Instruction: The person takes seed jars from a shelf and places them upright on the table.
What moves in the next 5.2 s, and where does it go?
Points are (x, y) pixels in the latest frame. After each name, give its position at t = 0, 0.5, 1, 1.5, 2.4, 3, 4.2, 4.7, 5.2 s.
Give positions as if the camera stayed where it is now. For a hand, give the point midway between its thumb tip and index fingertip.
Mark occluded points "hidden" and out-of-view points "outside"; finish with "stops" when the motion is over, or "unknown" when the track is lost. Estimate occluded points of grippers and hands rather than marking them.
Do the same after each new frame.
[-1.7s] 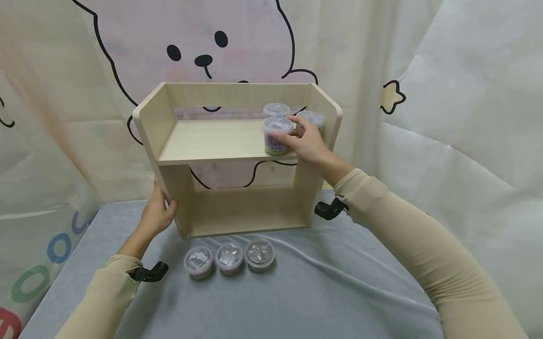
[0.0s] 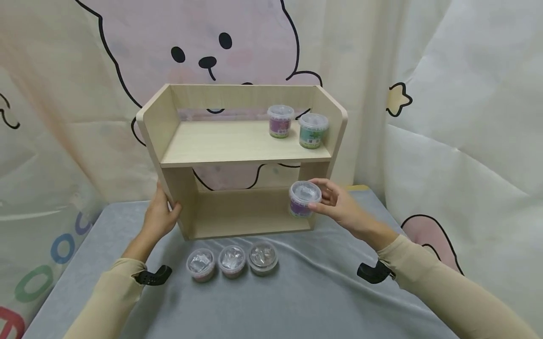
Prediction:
purple-label seed jar: (304, 199) (304, 216) (302, 234) (295, 249) (292, 255) stops
right hand: (312, 194) (312, 215) (309, 232) (302, 248) (298, 254) (304, 249) (310, 197) (317, 163) (318, 133)

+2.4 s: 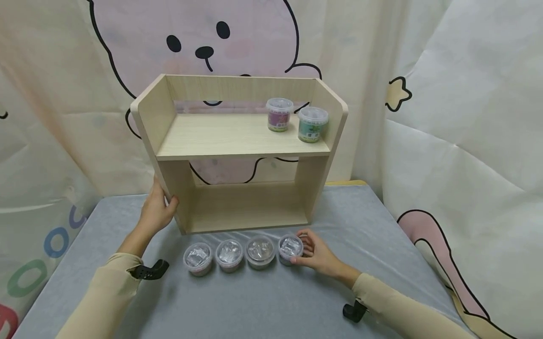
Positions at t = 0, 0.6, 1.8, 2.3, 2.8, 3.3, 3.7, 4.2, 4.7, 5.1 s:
green-label seed jar: (311, 124) (311, 124) (311, 124) (311, 124) (311, 124) (308, 124) (304, 123) (304, 123) (301, 126) (300, 130)
right hand: (296, 249) (302, 244) (309, 192) (316, 158) (318, 128) (317, 120) (316, 110) (313, 107) (306, 113) (306, 116)

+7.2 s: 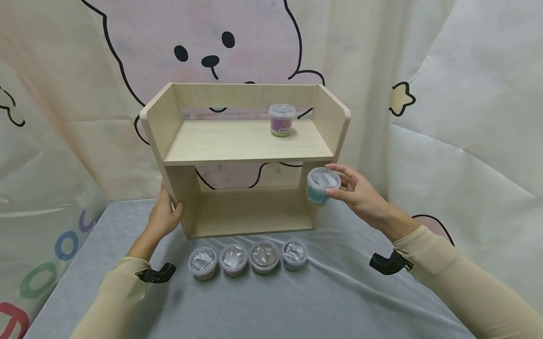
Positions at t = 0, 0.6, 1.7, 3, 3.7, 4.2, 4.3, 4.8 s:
green-label seed jar: (322, 186) (322, 203) (324, 240) (322, 250) stops
right hand: (329, 180) (329, 199) (331, 238) (329, 248) (332, 221) (324, 194) (323, 189) (318, 164)

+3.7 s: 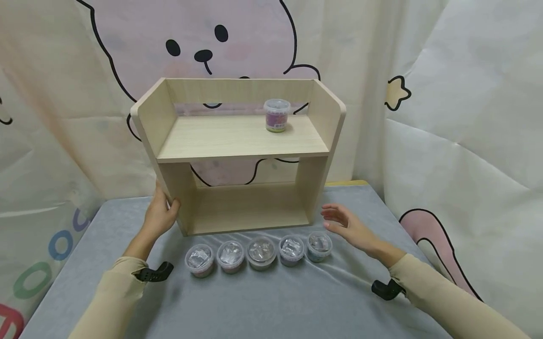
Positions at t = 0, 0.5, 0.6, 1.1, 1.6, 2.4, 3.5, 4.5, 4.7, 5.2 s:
purple-label seed jar: (277, 116) (277, 116) (277, 116) (277, 116) (277, 116) (277, 116) (277, 118) (279, 122) (281, 123) (286, 133)
right hand: (328, 217) (320, 190) (319, 186) (313, 160) (306, 133) (287, 97) (281, 105) (284, 109) (285, 111) (292, 122)

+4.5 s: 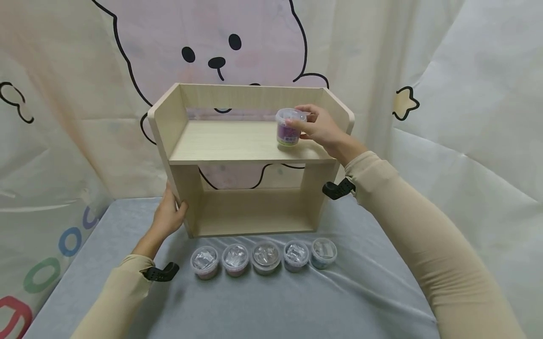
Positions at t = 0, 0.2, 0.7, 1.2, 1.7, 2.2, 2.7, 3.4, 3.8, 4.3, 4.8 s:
purple-label seed jar: (289, 127) (291, 129) (296, 138) (305, 151) (312, 165) (320, 182) (328, 196) (336, 210) (342, 218) (346, 227) (352, 237)
right hand: (294, 115) (295, 117) (302, 128) (311, 141) (318, 157) (326, 177) (336, 190) (343, 205) (349, 212) (354, 221) (359, 233)

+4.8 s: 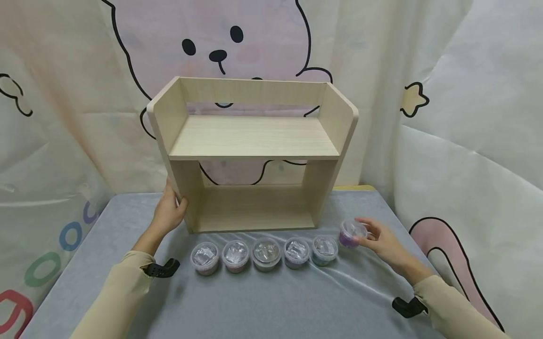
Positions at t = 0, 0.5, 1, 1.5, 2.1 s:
purple-label seed jar: (352, 234) (353, 245) (353, 248) stops
right hand: (359, 230) (361, 242) (360, 245) (359, 246) (360, 239)

